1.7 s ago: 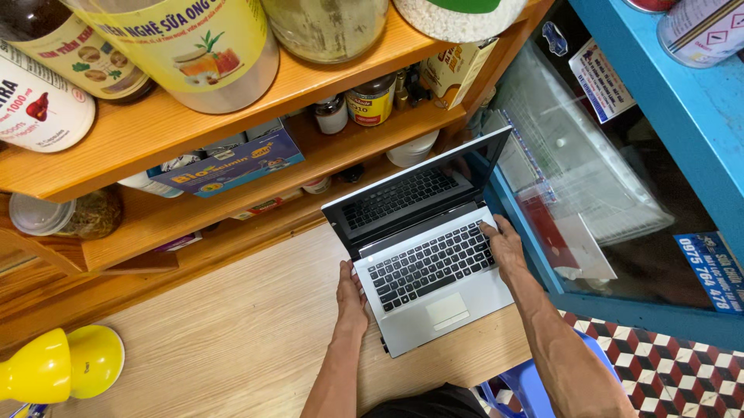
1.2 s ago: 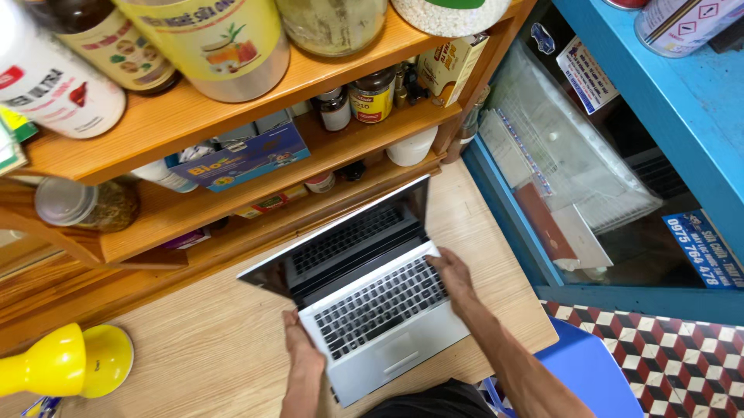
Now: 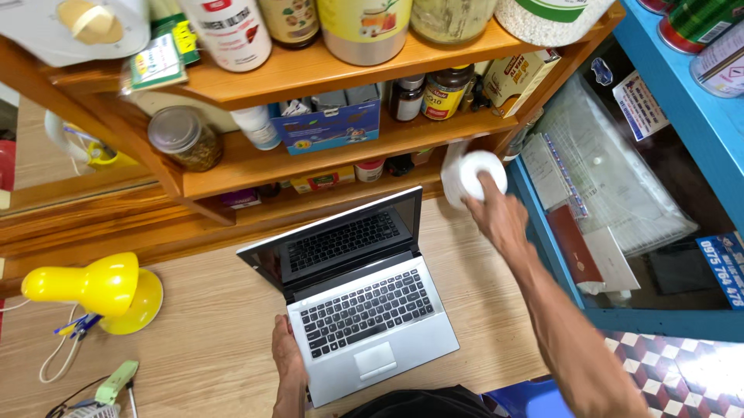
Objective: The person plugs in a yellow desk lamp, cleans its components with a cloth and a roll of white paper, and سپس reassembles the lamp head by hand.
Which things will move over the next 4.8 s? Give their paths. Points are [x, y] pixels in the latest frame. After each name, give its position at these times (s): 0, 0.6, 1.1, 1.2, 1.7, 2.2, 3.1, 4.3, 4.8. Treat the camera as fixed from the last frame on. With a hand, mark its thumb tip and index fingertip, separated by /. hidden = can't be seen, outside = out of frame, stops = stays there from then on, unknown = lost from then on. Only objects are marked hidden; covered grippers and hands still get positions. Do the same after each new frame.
silver laptop: [358, 296] [354, 282] [354, 282] [354, 282] [354, 282] [358, 287] [427, 251] stops
white paper roll: [474, 178] [234, 367] [197, 363] [197, 361] [210, 347] stops
left hand: [278, 319]/[300, 316] [229, 374]/[236, 360] [195, 354]/[201, 349] [197, 352]/[191, 349] [270, 308]/[274, 304] [286, 308]/[296, 306] [354, 264]/[370, 263] [346, 288]/[353, 287] [355, 296]/[356, 291]
right hand: [463, 198]/[477, 178] [244, 395]/[242, 352] [292, 379]/[294, 344] [328, 363]/[333, 336] [433, 274]/[432, 273] [426, 268]/[425, 270] [491, 243]/[489, 250] [501, 283]/[500, 275] [499, 278]/[513, 268]

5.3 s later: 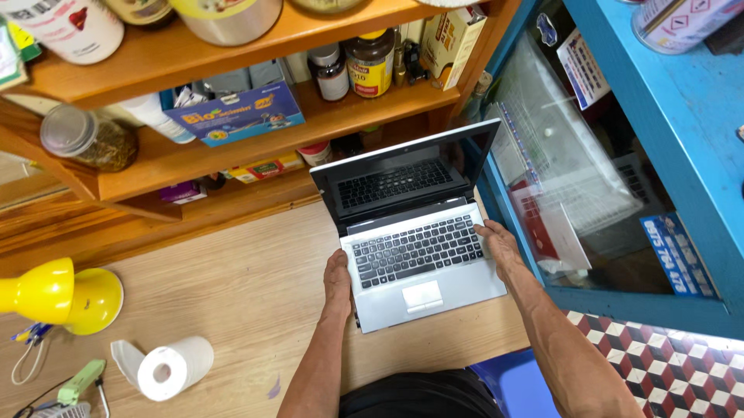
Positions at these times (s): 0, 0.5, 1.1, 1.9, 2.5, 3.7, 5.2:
left hand: [343, 253]/[347, 247] [340, 241]/[348, 229] [341, 242]/[349, 233] [344, 292]/[352, 290] [345, 299]/[350, 296] [372, 325]/[359, 314] [360, 338]/[354, 337]
right hand: [476, 228]/[485, 221] [473, 202]/[475, 202] [477, 215]/[479, 204] [498, 285]/[498, 276] [503, 290]/[499, 283] [496, 294]/[498, 276] [466, 354]/[463, 361]

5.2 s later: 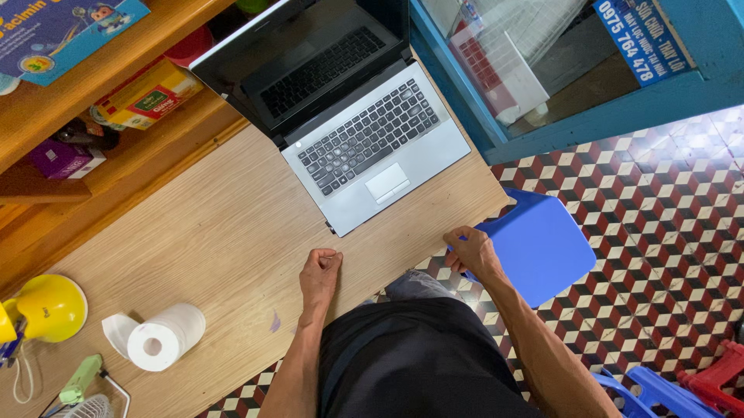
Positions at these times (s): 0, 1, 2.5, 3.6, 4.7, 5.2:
white paper roll: [165, 338] [165, 338] [242, 329] [243, 322] [248, 297] [248, 297]
torn piece of white tissue: hidden hidden [271, 284] [330, 307] [327, 301] [324, 260]
small yellow and red box: [149, 99] [149, 99] [149, 99] [149, 99] [149, 99] [161, 84]
left hand: [340, 255]/[335, 256] [224, 380]/[237, 380] [224, 337]/[213, 311] [226, 329]/[213, 308] [167, 200]/[141, 183] [177, 107]/[135, 94]
right hand: [448, 235]/[448, 243] [305, 331]/[319, 298] [272, 293]/[281, 278] [342, 319]/[339, 306] [321, 303]/[330, 284] [319, 261]/[323, 233]

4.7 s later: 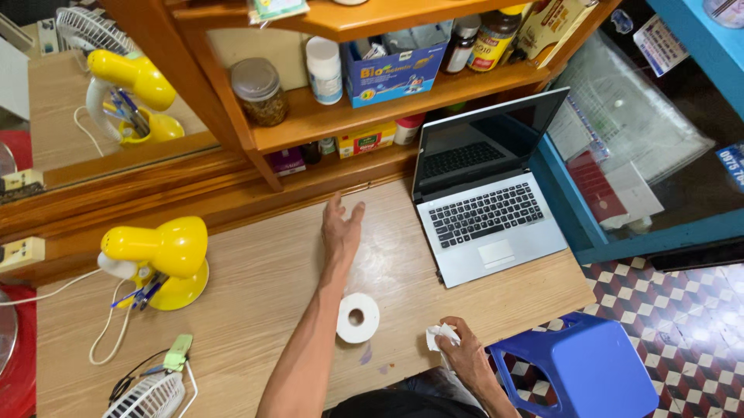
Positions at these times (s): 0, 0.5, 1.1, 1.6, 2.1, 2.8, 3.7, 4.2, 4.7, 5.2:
white paper roll: [357, 317] [357, 317] [357, 317] [357, 317] [357, 317] [368, 299] [363, 143] stops
torn piece of white tissue: [441, 337] [445, 298] [434, 301] [428, 304] [428, 306] [398, 312] [425, 283] [415, 270] [355, 320] [313, 384]
small yellow and red box: [365, 140] [385, 132] [392, 131] [401, 132] stops
left hand: [363, 206]/[338, 192] [383, 151]/[353, 136] [394, 160]/[380, 132] [399, 157]/[401, 148] [377, 192]/[374, 177] [382, 322]/[348, 277] [370, 156]/[347, 141] [410, 264]/[403, 260] [323, 324]/[333, 323] [313, 405]/[319, 393]
right hand: [438, 336]/[443, 323] [444, 296]/[444, 276] [430, 300]/[429, 279] [427, 301]/[425, 280] [429, 304]/[428, 286] [383, 306]/[382, 281] [420, 279]/[419, 261] [421, 249]/[410, 248] [406, 310]/[396, 307] [318, 382]/[313, 379]

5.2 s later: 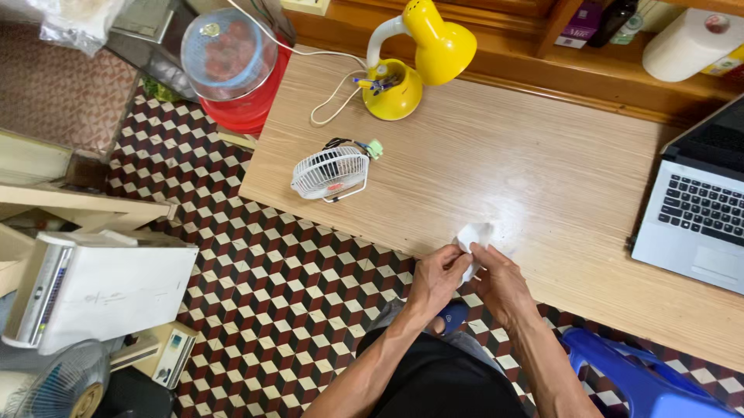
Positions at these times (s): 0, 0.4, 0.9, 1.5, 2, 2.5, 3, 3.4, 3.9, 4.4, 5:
torn piece of white tissue: [471, 244] [421, 255] [365, 168] [377, 211] [352, 163] [360, 124] [420, 170] [397, 162] [380, 161] [382, 211] [357, 212]
small white fan: [330, 173] [330, 173] [346, 172] [334, 172] [334, 173] [330, 174] [329, 172] [331, 178] [335, 183] [285, 161] [292, 54]
left hand: [469, 257]/[471, 253] [358, 210]/[344, 183] [330, 186]/[326, 146] [319, 167]/[316, 148] [317, 160]/[321, 151] [315, 161]/[318, 153] [316, 180]/[328, 138] [310, 189]/[331, 146] [313, 196]/[332, 151] [277, 169]/[259, 135] [282, 66]/[267, 27]
right hand: [476, 245]/[466, 242] [434, 250]/[428, 244] [368, 175]/[372, 163] [381, 213]/[388, 208] [352, 171]/[356, 162] [363, 130]/[366, 126] [425, 168]/[429, 161] [393, 162]/[393, 156] [385, 160]/[385, 158] [385, 205]/[385, 206] [360, 205]/[358, 206]

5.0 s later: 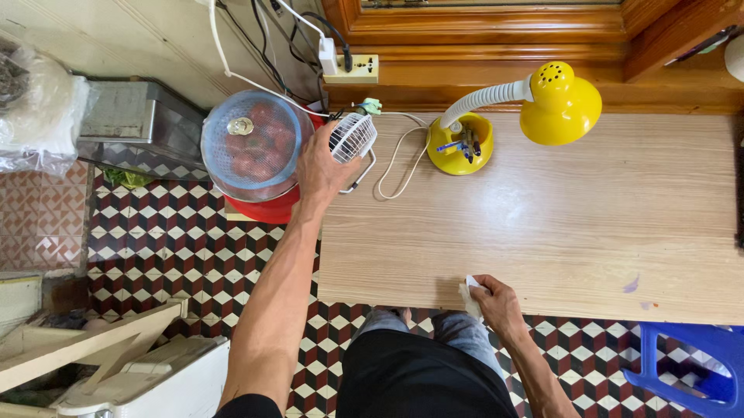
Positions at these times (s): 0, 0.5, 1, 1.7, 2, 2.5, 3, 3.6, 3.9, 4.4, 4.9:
torn piece of white tissue: [470, 294] [471, 303] [469, 323] [478, 329] [483, 321] [501, 329] [526, 288] [548, 164] [555, 140] [549, 120] [522, 151]
yellow desk lamp: [516, 116] [516, 116] [516, 116] [516, 116] [516, 116] [516, 116] [525, 123] [503, 117] [508, 97] [496, 81] [487, 99]
left hand: [360, 159]/[335, 121] [364, 160]/[354, 115] [361, 155]/[354, 115] [350, 139]/[308, 99] [375, 219]/[365, 205] [468, 188]/[443, 147] [479, 120]/[478, 97] [450, 119]/[447, 106] [445, 119]/[446, 109] [448, 112]/[439, 97] [442, 105]/[432, 89]
right hand: [472, 287]/[464, 286] [472, 295]/[465, 295] [470, 315]/[463, 313] [482, 320]/[478, 314] [487, 317]/[484, 309] [503, 323]/[498, 314] [533, 278]/[526, 268] [554, 140]/[550, 120] [562, 106]/[566, 84] [564, 68]/[545, 88] [538, 103]/[515, 121]

